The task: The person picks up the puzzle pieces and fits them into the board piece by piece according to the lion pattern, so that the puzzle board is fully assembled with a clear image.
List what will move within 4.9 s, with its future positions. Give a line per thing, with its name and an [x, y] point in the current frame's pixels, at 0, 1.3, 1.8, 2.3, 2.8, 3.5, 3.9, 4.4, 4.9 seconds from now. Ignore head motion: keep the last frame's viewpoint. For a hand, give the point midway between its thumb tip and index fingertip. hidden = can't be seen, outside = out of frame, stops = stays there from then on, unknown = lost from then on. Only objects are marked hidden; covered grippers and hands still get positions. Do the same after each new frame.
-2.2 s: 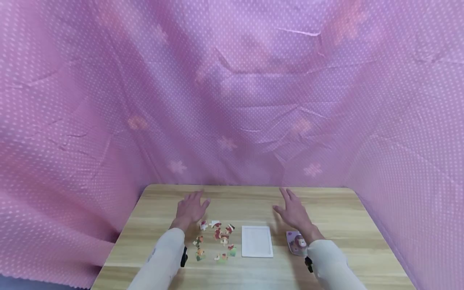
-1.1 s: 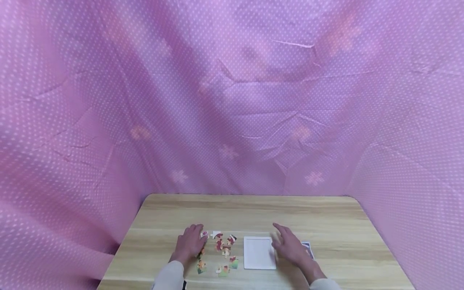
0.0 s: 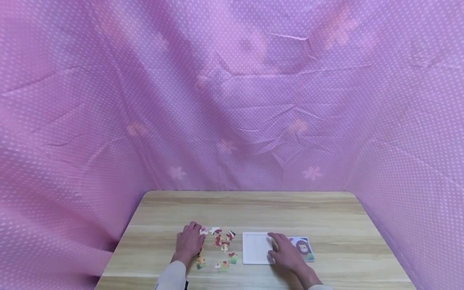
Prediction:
white puzzle piece with pink logo: [204, 231] [204, 231] [205, 231] [204, 232] [203, 228] [208, 225] [216, 226] [228, 231] [234, 231]
left hand: [200, 230] [201, 230] [201, 231] [201, 231] [200, 226] [204, 222] [214, 223] [225, 227] [231, 227]

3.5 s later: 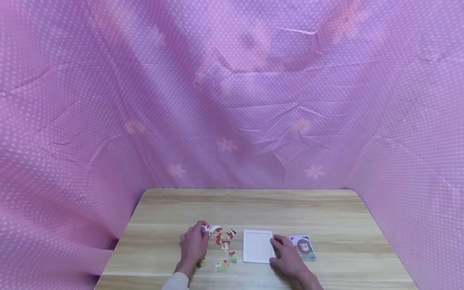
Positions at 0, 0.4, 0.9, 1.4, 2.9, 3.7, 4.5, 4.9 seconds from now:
white puzzle piece with pink logo: [208, 229] [217, 230] [230, 235] [235, 234] [249, 239] [248, 234] stops
left hand: [205, 227] [215, 228] [226, 232] [233, 231] [246, 239] [244, 233] [245, 231] [247, 235]

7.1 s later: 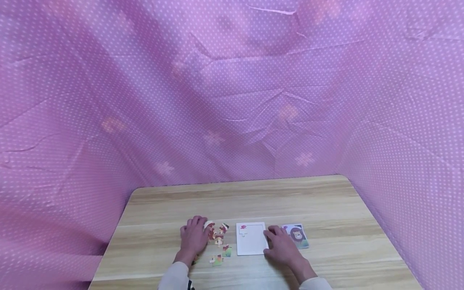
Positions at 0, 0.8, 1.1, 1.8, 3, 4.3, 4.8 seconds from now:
white puzzle piece with red-brown mane patch: [210, 225] [209, 227] [208, 223] [210, 217] [230, 227] [245, 227] [251, 227]
left hand: [206, 222] [205, 225] [203, 222] [205, 215] [227, 227] [239, 225] [245, 225]

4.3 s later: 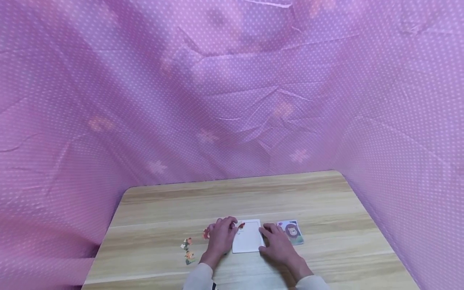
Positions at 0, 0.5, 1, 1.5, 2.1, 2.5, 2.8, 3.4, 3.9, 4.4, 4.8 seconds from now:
white puzzle piece with red-brown mane patch: [240, 226] [246, 226] [249, 230] [249, 231] [251, 229] [250, 228] stops
left hand: [235, 225] [240, 224] [242, 225] [243, 229] [244, 228] [244, 227] [242, 228] [239, 226] [225, 222] [218, 222] [216, 223]

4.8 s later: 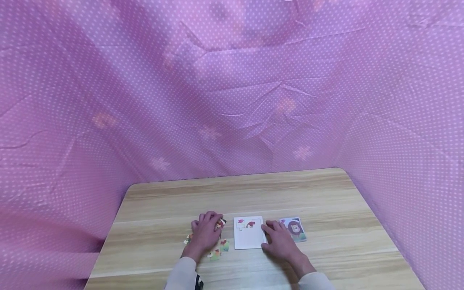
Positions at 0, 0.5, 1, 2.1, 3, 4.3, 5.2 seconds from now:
puzzle piece with dark corner and mane: [222, 222] [222, 221] [220, 222] [226, 219] [243, 224] [257, 223] [256, 222]
left hand: [219, 220] [218, 220] [217, 221] [222, 218] [239, 222] [252, 220] [252, 221]

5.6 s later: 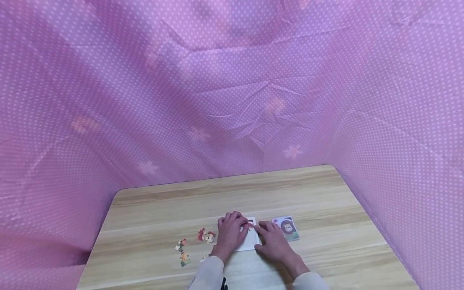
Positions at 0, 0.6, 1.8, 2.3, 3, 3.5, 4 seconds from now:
left hand: [246, 223] [243, 220] [211, 220] [200, 224] [192, 246] [180, 248] [176, 253]

